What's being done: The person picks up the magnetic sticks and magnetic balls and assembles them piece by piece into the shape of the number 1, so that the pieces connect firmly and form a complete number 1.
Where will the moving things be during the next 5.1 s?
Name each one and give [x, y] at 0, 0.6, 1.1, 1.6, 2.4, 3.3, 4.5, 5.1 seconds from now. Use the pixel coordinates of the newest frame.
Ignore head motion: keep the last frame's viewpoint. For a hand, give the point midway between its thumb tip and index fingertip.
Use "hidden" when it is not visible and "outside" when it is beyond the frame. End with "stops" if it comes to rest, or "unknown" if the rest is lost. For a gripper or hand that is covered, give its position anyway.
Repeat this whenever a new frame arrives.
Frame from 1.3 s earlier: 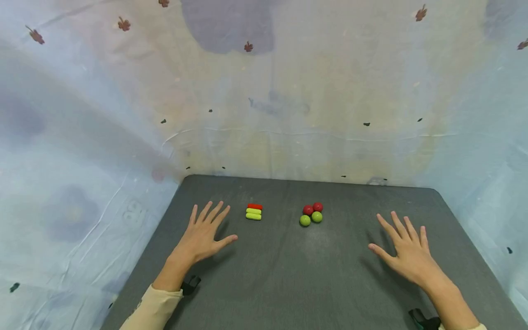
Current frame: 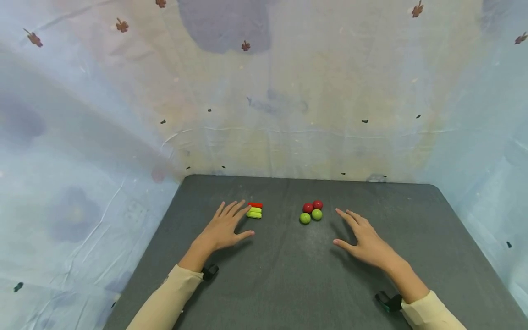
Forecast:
lime green magnetic stick: [254, 215] [254, 215] [254, 215] [254, 215] [254, 221] [269, 227] [287, 234] [292, 235]
green magnetic ball: [305, 218] [305, 218] [305, 218] [305, 218] [303, 220] [302, 225] stops
left hand: [248, 220] [252, 219] [251, 218] [253, 220] [252, 224] [267, 229] [285, 236] [290, 238]
right hand: [333, 227] [320, 225] [311, 223] [304, 221] [299, 223] [299, 227] stops

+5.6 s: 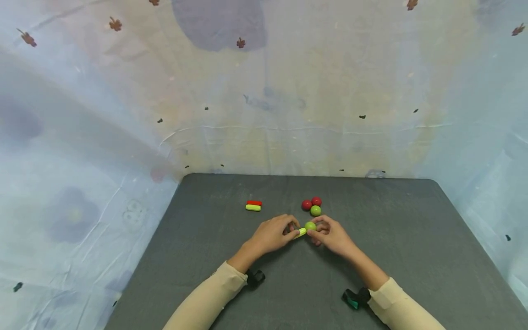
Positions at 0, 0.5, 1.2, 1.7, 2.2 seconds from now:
lime green magnetic stick: [300, 233] [310, 232] [317, 231] stops
green magnetic ball: [310, 227] [322, 226] [330, 226] stops
left hand: [297, 232] [300, 220] [312, 211] stops
right hand: [307, 228] [318, 228] [326, 227] stops

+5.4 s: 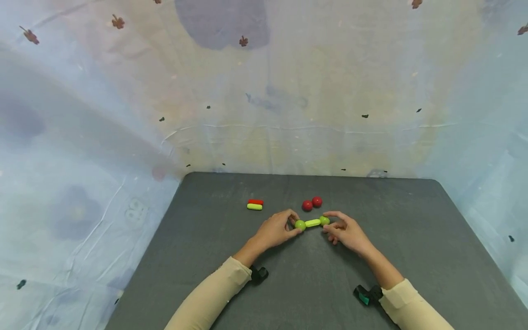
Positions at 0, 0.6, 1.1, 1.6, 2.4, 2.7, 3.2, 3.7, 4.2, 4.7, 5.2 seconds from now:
lime green magnetic stick: [313, 223] [317, 225] [320, 225] [321, 225] [321, 225] [323, 224] stops
green magnetic ball: [325, 221] [328, 221] [331, 219] [332, 220] [331, 217] [332, 215] stops
green magnetic ball: [300, 225] [305, 227] [309, 228] [310, 228] [313, 230] [314, 228] stops
left hand: [297, 227] [302, 230] [307, 231] [308, 231] [292, 223] [278, 217] [265, 210] [255, 208] [252, 209] [251, 213] [253, 216]
right hand: [321, 222] [313, 227] [311, 227] [311, 227] [311, 230] [312, 229] stops

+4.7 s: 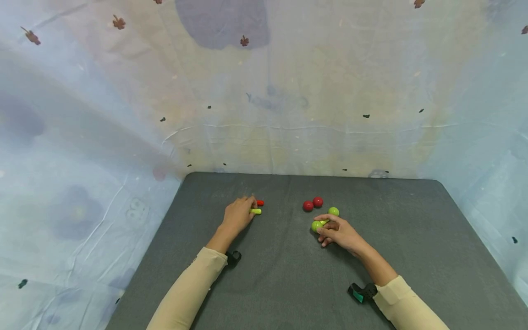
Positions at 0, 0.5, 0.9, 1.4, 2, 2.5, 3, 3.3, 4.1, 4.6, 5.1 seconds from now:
lime green magnetic stick: [256, 212] [258, 215] [266, 219] [278, 225] [291, 230] [299, 234] [304, 234] stops
left hand: [252, 213] [254, 216] [263, 221] [275, 227] [288, 233] [296, 237] [301, 238] [303, 237] [303, 235] [302, 226] [300, 214]

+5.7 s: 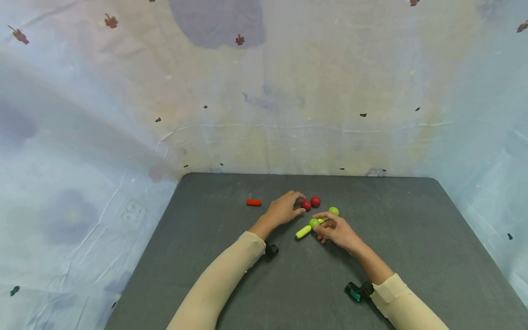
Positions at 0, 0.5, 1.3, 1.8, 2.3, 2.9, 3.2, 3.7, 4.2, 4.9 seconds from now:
red magnetic ball: [306, 205] [306, 207] [300, 209] [288, 217] [283, 226] [285, 236] stops
left hand: [303, 205] [304, 207] [298, 209] [287, 218] [282, 228] [284, 239] [287, 241] [288, 239] stops

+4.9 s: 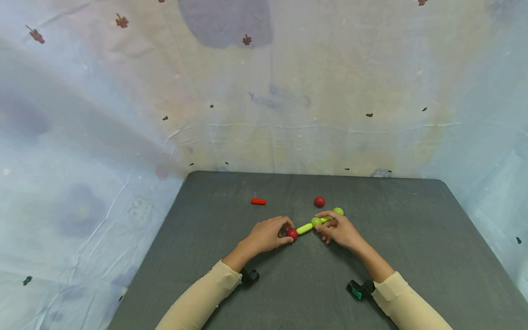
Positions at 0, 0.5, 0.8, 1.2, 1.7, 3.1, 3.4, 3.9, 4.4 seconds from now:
red magnetic stick: [258, 202] [258, 202] [258, 202] [258, 202] [261, 201] [270, 217] [273, 224] [275, 234] [279, 241]
left hand: [290, 236] [281, 226] [274, 219] [265, 209] [259, 203] [268, 219] [271, 227] [273, 238] [277, 244]

